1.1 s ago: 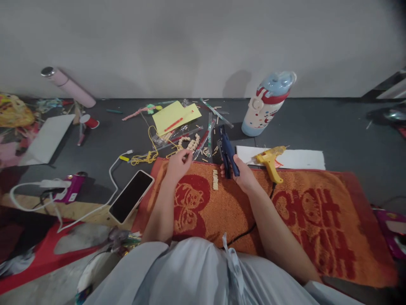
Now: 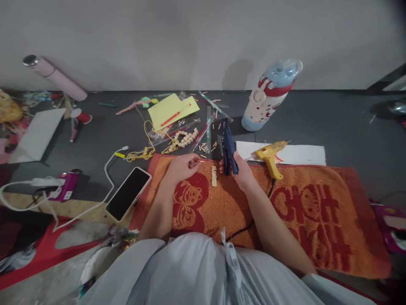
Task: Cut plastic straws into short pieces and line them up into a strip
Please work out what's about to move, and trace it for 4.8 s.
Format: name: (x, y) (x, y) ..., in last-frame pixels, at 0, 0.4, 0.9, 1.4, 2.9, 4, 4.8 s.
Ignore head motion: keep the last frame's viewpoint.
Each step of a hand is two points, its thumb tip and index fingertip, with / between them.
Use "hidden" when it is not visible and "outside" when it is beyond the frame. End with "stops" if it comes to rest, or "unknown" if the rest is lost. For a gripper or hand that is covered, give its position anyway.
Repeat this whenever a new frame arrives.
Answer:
yellow paper sheet: (172, 111) (172, 111) (168, 99) (168, 97) (162, 100) (164, 97) (166, 103)
left hand: (200, 164)/(200, 163) (178, 133)/(183, 130) (165, 115)/(169, 106) (160, 113)/(164, 104) (182, 105)/(183, 93) (194, 96)/(196, 97) (197, 101)/(196, 102)

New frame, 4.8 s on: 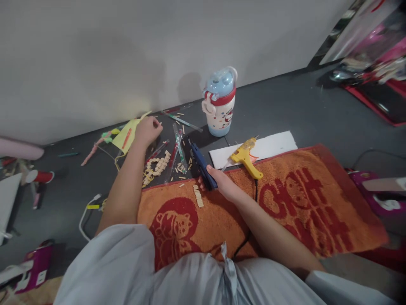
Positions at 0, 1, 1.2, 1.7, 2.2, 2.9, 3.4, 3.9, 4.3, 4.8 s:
short cream straw piece: (160, 124) (204, 214) (205, 214) (203, 211) (203, 212) (201, 209) stops
left hand: (159, 126)/(159, 126) (201, 219)/(199, 213) (202, 217)/(202, 213) (201, 213)/(200, 212) (200, 215)/(200, 212) (183, 205)/(182, 206) (203, 196)/(196, 188) (213, 196)/(202, 185) (212, 196)/(202, 185) (186, 193)/(186, 187)
right hand: (206, 163)/(202, 181) (208, 160)/(201, 175) (209, 161)/(201, 174) (209, 161)/(201, 174) (210, 162)/(203, 175) (208, 169)/(201, 176) (206, 174)/(198, 183) (208, 174)/(200, 177) (203, 180)/(200, 182) (204, 175)/(202, 182)

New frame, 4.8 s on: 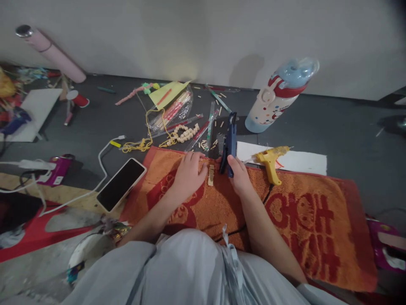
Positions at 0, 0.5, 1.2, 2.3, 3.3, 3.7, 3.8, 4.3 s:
left hand: (204, 164)/(205, 159) (193, 160)/(194, 157) (202, 150)/(202, 148) (210, 127)/(210, 125) (216, 124)/(217, 127) (216, 122)/(217, 122) (215, 119)/(217, 117) (211, 114)/(210, 114)

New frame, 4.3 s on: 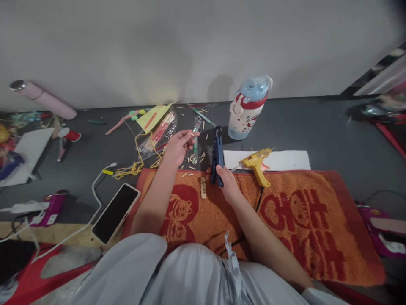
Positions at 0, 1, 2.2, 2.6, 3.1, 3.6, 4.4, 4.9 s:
dark blue cutting pliers: (218, 156) (211, 158) (208, 157) (216, 156) (216, 155) (216, 155) (210, 159) (204, 163)
short cream straw piece: (195, 135) (201, 135) (198, 138) (197, 152) (201, 177) (200, 178) (190, 137) (191, 138)
left hand: (193, 133)/(193, 133) (201, 137)/(199, 135) (198, 139)/(199, 138) (197, 155)/(197, 154) (199, 177)/(201, 176) (199, 179)/(201, 178) (188, 142)/(189, 140) (189, 141)/(190, 140)
right hand: (217, 165)/(212, 171) (212, 173)/(209, 176) (210, 174)/(209, 180) (217, 170)/(213, 178) (216, 169)/(211, 173) (216, 168)/(211, 174) (212, 176)/(209, 176) (208, 183)/(203, 180)

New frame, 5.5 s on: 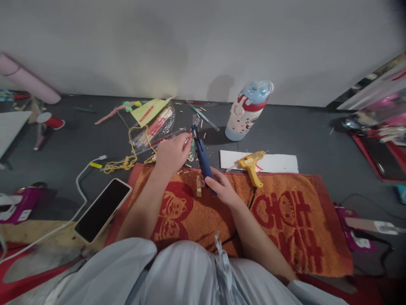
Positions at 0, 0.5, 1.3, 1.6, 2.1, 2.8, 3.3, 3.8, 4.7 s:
left hand: (190, 140)/(189, 138) (190, 140)/(189, 137) (191, 141)/(190, 141) (190, 140)/(189, 139) (190, 141)/(190, 141) (189, 143)/(193, 143) (195, 136)/(197, 142) (195, 137)/(194, 147) (191, 140)/(191, 148)
right hand: (205, 177)/(201, 175) (205, 176)/(202, 176) (204, 177)/(202, 177) (206, 176)/(205, 179) (202, 179)/(200, 168) (203, 182)/(205, 161) (209, 179)/(204, 163) (209, 178)/(201, 176) (202, 182)/(204, 162)

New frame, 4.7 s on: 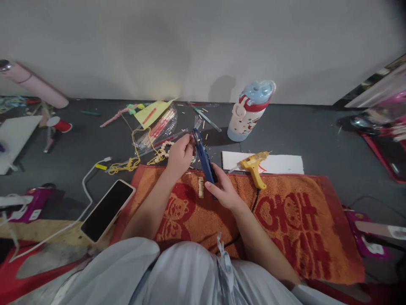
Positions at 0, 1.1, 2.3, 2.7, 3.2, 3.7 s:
right hand: (204, 183)/(206, 163) (204, 181)/(208, 163) (212, 177)/(207, 181) (214, 177)/(210, 185) (212, 177)/(211, 185) (212, 176)/(206, 177)

